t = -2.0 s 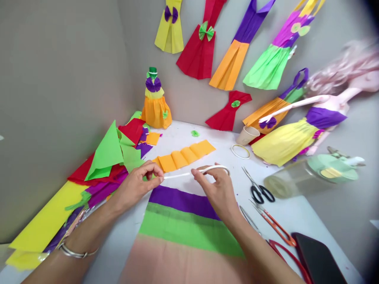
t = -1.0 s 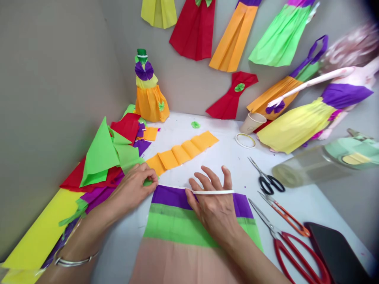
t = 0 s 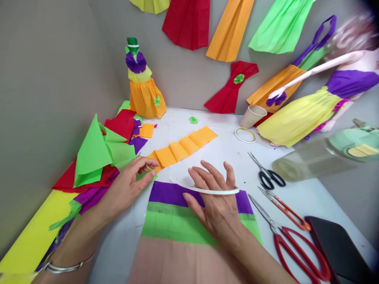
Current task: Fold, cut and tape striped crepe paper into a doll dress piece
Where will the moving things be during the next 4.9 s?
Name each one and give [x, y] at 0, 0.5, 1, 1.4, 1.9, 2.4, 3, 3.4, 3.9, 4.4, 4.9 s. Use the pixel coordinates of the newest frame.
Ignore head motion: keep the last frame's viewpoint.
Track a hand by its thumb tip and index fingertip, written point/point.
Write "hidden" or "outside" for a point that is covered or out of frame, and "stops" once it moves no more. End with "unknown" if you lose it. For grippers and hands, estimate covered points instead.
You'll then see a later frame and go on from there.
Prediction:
thin white tape roll: [217, 191] [209, 196] [204, 188] [196, 177] [218, 190] [227, 184] [219, 188] [213, 185] stops
left hand: [155, 171]/[157, 168] [175, 186]/[181, 176] [185, 186]/[184, 186] [185, 193]/[181, 191] [163, 174]/[174, 173] [171, 177]/[172, 182] [166, 178]/[163, 182] [153, 177]/[152, 181] [153, 179]/[152, 184] [153, 180]/[148, 184] [155, 176]/[147, 178]
right hand: [187, 190]/[189, 174] [193, 202]/[184, 179] [209, 213]/[196, 208] [217, 180]/[210, 161] [241, 177]/[233, 193] [255, 182]/[243, 194] [235, 188]/[231, 200] [209, 193]/[215, 201] stops

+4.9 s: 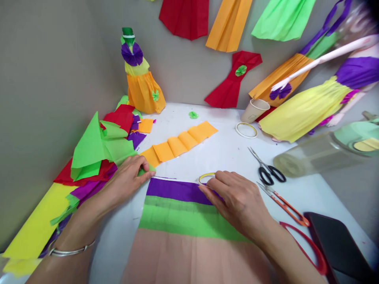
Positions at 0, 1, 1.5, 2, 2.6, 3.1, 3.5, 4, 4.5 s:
thin white tape roll: [211, 179] [218, 176] [226, 175] hidden hidden [223, 173] stops
left hand: [153, 170]/[146, 172] [157, 175]/[155, 179] [158, 177]/[162, 183] [154, 177]/[156, 173] [155, 176]/[151, 181] [152, 177]/[148, 182] [153, 178]/[158, 185] [167, 179]/[159, 185] [168, 179]/[158, 183]
right hand: [204, 186]/[214, 196] [209, 182]/[216, 194] [212, 184]/[211, 187] [215, 182]/[214, 187] [208, 182]/[212, 186] [208, 186]/[209, 181] [212, 186]/[205, 175] [212, 185]/[206, 178] [212, 185]/[208, 180]

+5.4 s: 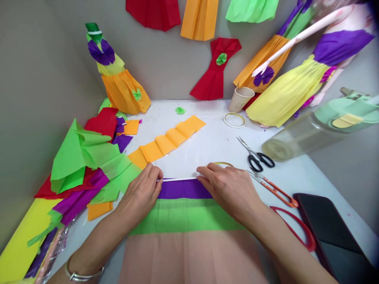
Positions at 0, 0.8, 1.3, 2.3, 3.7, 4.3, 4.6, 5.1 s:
left hand: [160, 179]/[161, 181] [168, 179]/[169, 184] [168, 191]/[174, 182] [168, 196]/[180, 182] [168, 199]/[197, 181] [184, 197]/[198, 183] [185, 197]/[204, 180] [191, 197]/[209, 180]
right hand: [202, 177]/[205, 179] [204, 176]/[208, 177] [207, 178]/[212, 175] [239, 177]/[246, 180] [247, 177]/[248, 182] [243, 178]/[246, 182] [245, 178]/[251, 184] [251, 180]/[253, 183]

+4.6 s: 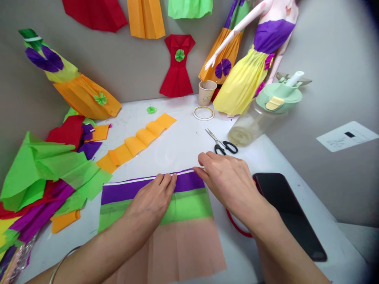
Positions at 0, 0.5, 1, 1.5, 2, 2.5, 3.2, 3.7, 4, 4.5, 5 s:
thin white tape roll: hidden hidden hidden hidden hidden hidden hidden [189, 168] [192, 158] [185, 155] [185, 154]
black-handled scissors: [221, 144] [221, 144] [221, 144] [221, 144] [221, 144] [221, 144] [221, 144] [221, 144] [217, 146] [216, 143] [230, 163]
left hand: [153, 193]/[174, 175] [159, 192]/[177, 174] [166, 191]/[181, 176] [171, 194]/[187, 175] [169, 194]/[189, 175] [173, 191]/[193, 173] [181, 170]/[193, 159] [190, 172]/[195, 161] [186, 166]/[187, 166] [179, 164]/[180, 162] [180, 163]/[179, 161]
right hand: [203, 166]/[207, 171] [209, 167]/[210, 170] [210, 165]/[210, 169] [208, 166]/[210, 169] [210, 168]/[212, 170] [211, 167]/[212, 170] [209, 166]/[208, 170] [194, 165]/[187, 164] [227, 150]/[223, 148] [219, 146]/[219, 143] [230, 176]/[228, 160]

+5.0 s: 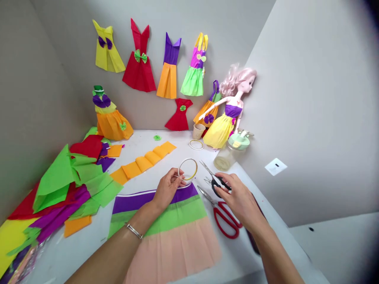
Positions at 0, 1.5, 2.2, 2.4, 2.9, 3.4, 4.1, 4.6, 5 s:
thin white tape roll: [188, 170] [193, 171] [191, 169] [191, 169] [186, 166] [180, 163] [176, 157] [166, 155] [172, 159]
striped crepe paper sheet: [163, 230] [163, 230] [163, 230] [163, 230] [163, 230] [163, 230] [163, 230] [155, 236] [155, 239]
black-handled scissors: [216, 180] [208, 197] [208, 197] [208, 197] [207, 196] [215, 192] [202, 165] stops
left hand: [184, 175]/[182, 175] [187, 176]/[185, 177] [185, 175]/[183, 175] [185, 175]/[182, 176] [181, 172]/[179, 173] [176, 169]/[174, 171] [178, 165]/[172, 158] [148, 197]/[150, 185] [147, 198]/[143, 198]
right hand: [217, 186]/[215, 176] [213, 192]/[203, 196] [213, 192]/[199, 196] [213, 192]/[199, 196] [215, 192]/[199, 195] [220, 187]/[209, 190] [194, 183]/[201, 189] [194, 188]/[195, 190] [185, 189]/[185, 184]

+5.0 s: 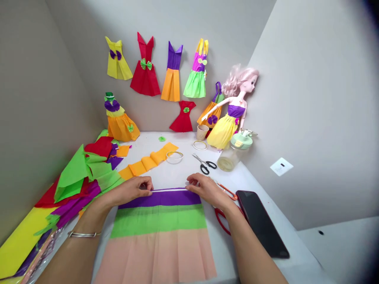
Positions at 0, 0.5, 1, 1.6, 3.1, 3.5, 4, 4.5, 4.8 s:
striped crepe paper sheet: [159, 231] [154, 232] [155, 225] [153, 221] [155, 216] [159, 217] stops
left hand: [152, 193]/[148, 193] [151, 193]/[154, 186] [146, 189]/[139, 190] [132, 193]/[134, 188] [150, 168]/[146, 169] [179, 183]/[177, 185] stops
right hand: [188, 186]/[188, 182] [181, 194]/[183, 197] [187, 182]/[189, 188] [202, 198]/[200, 190] [188, 178]/[190, 178] [180, 184]/[180, 186] [181, 186]/[179, 190] stops

